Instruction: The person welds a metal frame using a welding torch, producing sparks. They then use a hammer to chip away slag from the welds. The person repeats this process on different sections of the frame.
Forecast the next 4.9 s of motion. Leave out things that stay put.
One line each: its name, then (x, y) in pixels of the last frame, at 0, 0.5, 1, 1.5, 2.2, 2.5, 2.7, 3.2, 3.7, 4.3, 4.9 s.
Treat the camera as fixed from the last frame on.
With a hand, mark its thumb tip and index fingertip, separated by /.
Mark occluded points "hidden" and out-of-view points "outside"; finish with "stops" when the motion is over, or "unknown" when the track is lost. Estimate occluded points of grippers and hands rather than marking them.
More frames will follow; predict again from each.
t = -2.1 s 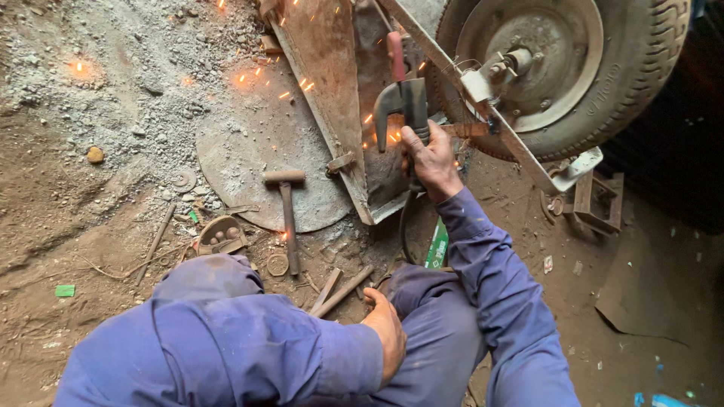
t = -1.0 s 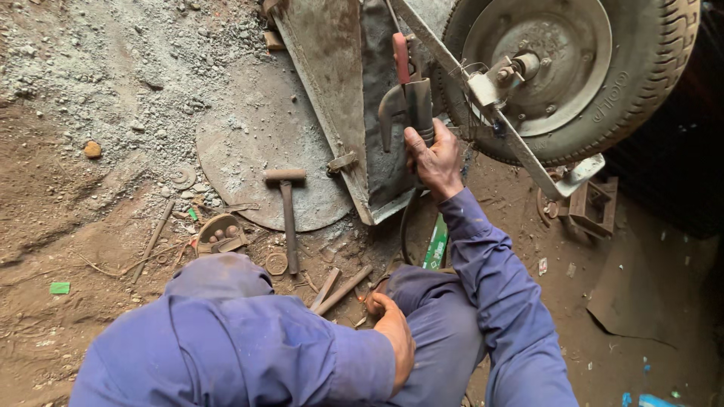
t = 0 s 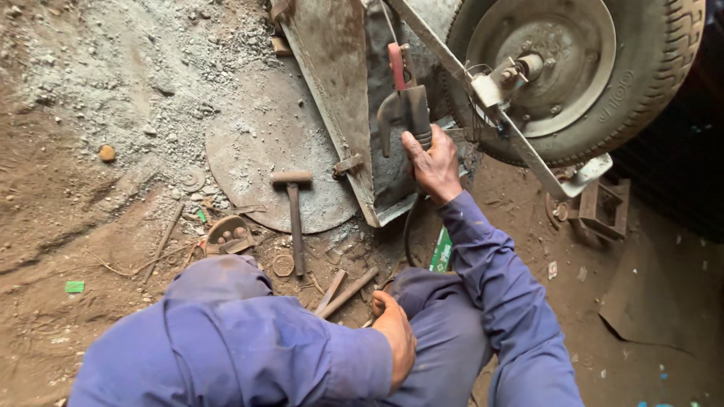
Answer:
left hand: (388, 363)/(397, 334) (383, 360)/(386, 335) (388, 363)/(396, 336) (395, 368)/(397, 345) (392, 375)/(396, 350) (391, 375)/(396, 350) (390, 374)/(394, 349) (385, 375)/(390, 349) (390, 376)/(396, 351) stops

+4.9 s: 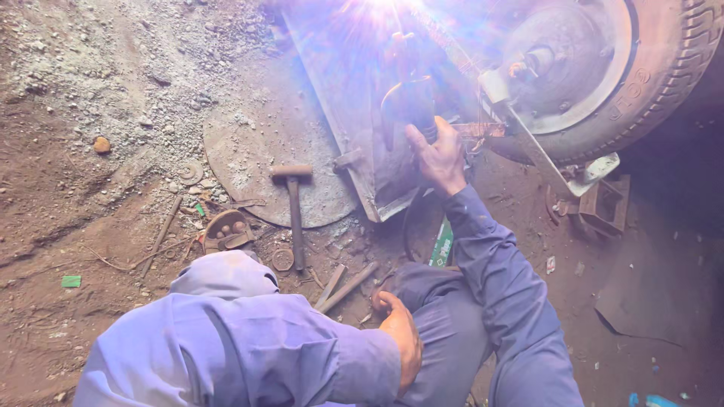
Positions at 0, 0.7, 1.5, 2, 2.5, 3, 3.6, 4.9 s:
welding electrode holder with red jaw: (419, 98) (418, 97) (414, 95) (414, 96) (415, 99) (418, 97) (415, 97) (438, 109)
right hand: (408, 126)/(416, 124) (405, 124)/(416, 123) (403, 124)/(412, 129) (404, 128)/(415, 125) (404, 126)/(418, 124) (407, 126)/(418, 126) (404, 126)/(417, 130) (439, 120)/(425, 131)

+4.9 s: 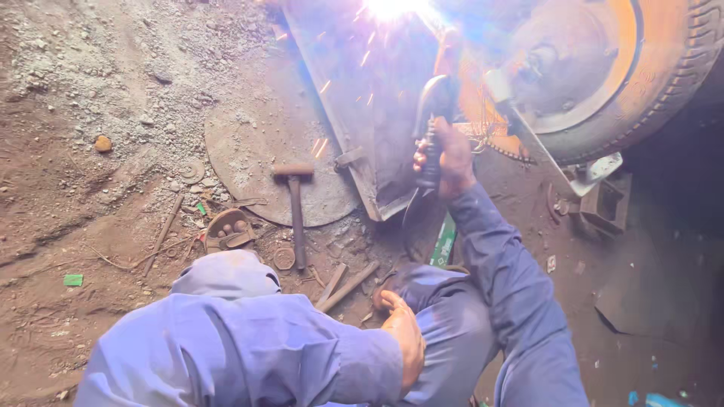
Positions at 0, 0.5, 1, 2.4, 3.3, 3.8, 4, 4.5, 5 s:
welding electrode holder with red jaw: (439, 109) (424, 99) (427, 99) (421, 100) stops
right hand: (440, 120)/(426, 131) (415, 125)/(419, 125) stops

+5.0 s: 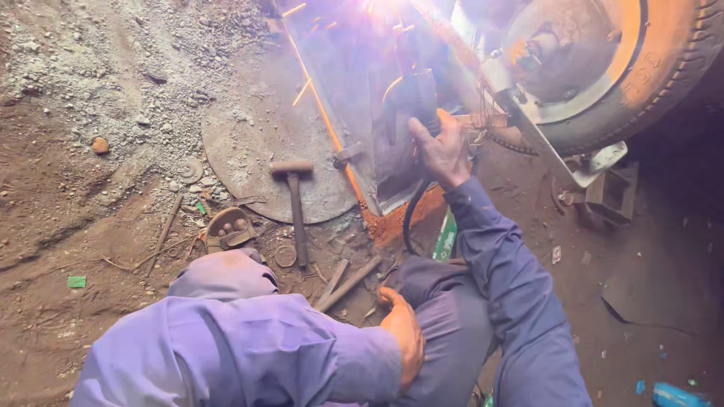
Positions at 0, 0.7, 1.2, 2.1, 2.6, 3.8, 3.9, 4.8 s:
right hand: (410, 120)/(416, 123) (415, 120)/(422, 121) (411, 120)/(419, 127) (411, 120)/(417, 121) (409, 118)/(416, 116) (410, 118)/(417, 125) (410, 118)/(417, 126) (436, 104)/(421, 116)

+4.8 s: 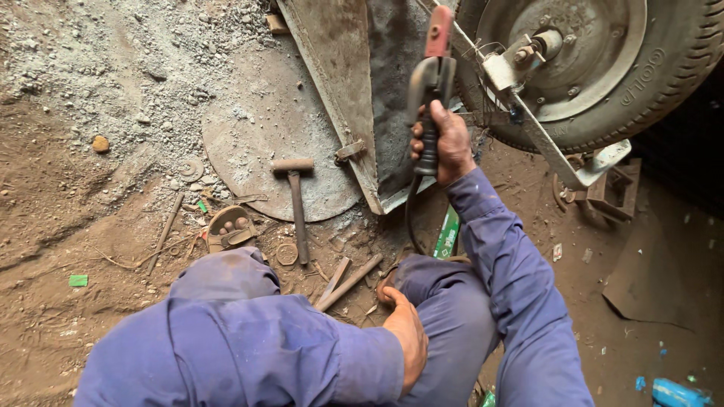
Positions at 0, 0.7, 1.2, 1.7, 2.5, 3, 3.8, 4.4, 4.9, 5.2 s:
welding electrode holder with red jaw: (433, 88) (415, 87) (416, 86) (421, 88) (417, 84) (417, 85) (459, 164) (480, 275) (456, 268) (457, 266)
right hand: (436, 103)/(422, 114) (406, 114)/(420, 113) (409, 114)/(419, 114) (409, 116)/(423, 114) (407, 112)/(416, 111) (407, 110)/(420, 105) (457, 200)/(456, 194) (478, 313)/(465, 296) (468, 321)/(457, 285) (469, 317)/(456, 286)

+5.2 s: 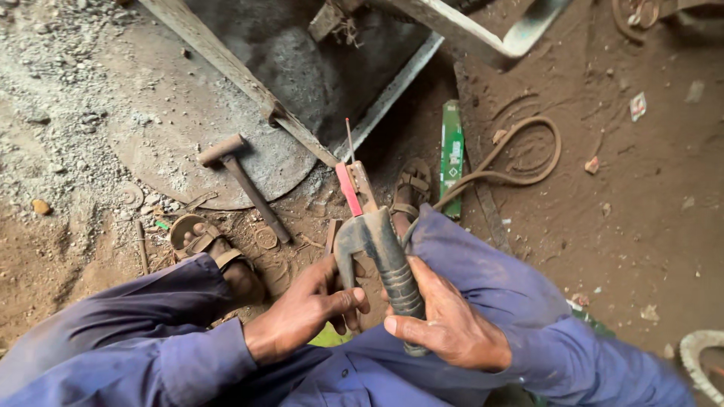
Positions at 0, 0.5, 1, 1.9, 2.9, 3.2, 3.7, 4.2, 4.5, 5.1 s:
welding electrode holder with red jaw: (381, 246) (382, 249) (375, 247) (376, 246) (394, 223) (394, 202) (389, 188) (382, 176) (377, 152) (375, 166)
left hand: (363, 293)/(363, 283) (366, 297)/(369, 270) (362, 299)/(360, 273) (358, 298)/(361, 271) (368, 288)/(365, 252) (369, 266)/(358, 234) (366, 253)/(351, 225) (363, 240)/(359, 214) (359, 214)/(357, 191) (364, 221)/(359, 201)
right hand: (387, 325)/(385, 274) (392, 335)/(385, 269) (388, 340)/(379, 274) (381, 320)/(373, 287) (387, 263)/(389, 240) (384, 245)/(387, 222) (378, 232)/(383, 214) (374, 218)/(375, 206) (368, 193)/(374, 185) (369, 202)/(372, 202)

